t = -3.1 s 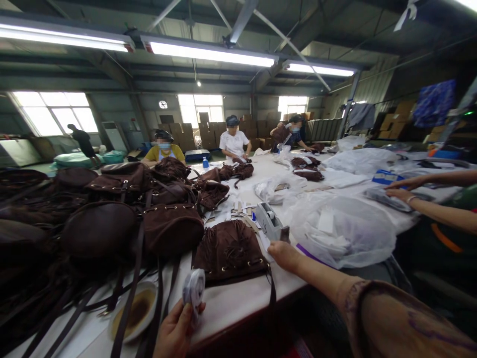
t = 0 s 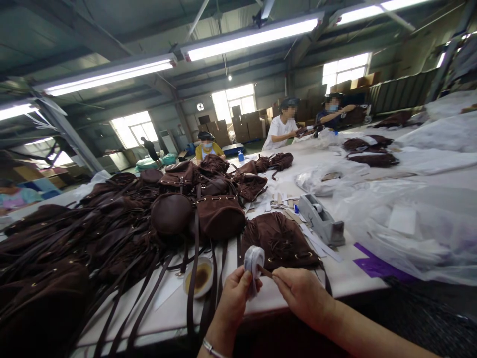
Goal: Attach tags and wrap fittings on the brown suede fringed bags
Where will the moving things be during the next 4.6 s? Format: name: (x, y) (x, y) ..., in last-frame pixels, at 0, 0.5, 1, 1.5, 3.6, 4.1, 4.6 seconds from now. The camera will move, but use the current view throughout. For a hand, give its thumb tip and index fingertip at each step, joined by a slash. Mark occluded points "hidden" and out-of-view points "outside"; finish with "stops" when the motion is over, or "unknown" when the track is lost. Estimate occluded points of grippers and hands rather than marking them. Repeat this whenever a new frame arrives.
coiled strap wrapped in white tissue: (254, 265) (271, 269) (266, 273) (264, 270) (289, 305) (278, 296) (279, 295)
tan strip of tape: (266, 272) (262, 263) (255, 271) (255, 269) hidden hidden hidden
left hand: (251, 271)/(258, 273) (267, 284)/(272, 288) (263, 288)/(266, 293) (262, 278)/(262, 287) unknown
right hand: (274, 278)/(278, 291) (279, 278)/(272, 273) (271, 283)/(273, 288) (287, 301)/(271, 287) (289, 297)/(292, 304) (290, 294)/(290, 299) (290, 301)/(277, 296)

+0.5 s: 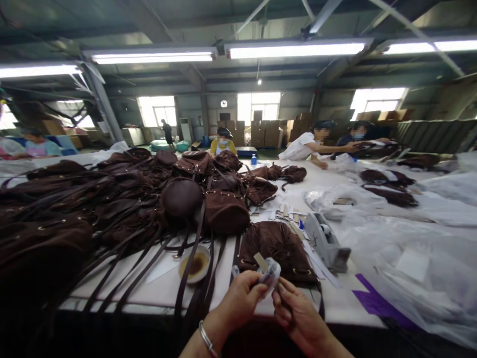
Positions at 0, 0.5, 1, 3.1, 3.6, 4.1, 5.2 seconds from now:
coiled strap wrapped in white tissue: (271, 273) (266, 276) (264, 274) (282, 314) (272, 302) (275, 301) (279, 280)
tan strip of tape: (263, 266) (254, 271) (255, 269) hidden hidden hidden hidden
left hand: (265, 287)/(268, 293) (260, 289)/(262, 295) (261, 280)/(258, 289) unknown
right hand: (278, 285)/(270, 279) (270, 287)/(268, 293) (282, 309)/(269, 291) (283, 306)/(285, 314) (284, 304)/(283, 309) (285, 309)/(273, 302) (352, 236)/(355, 248)

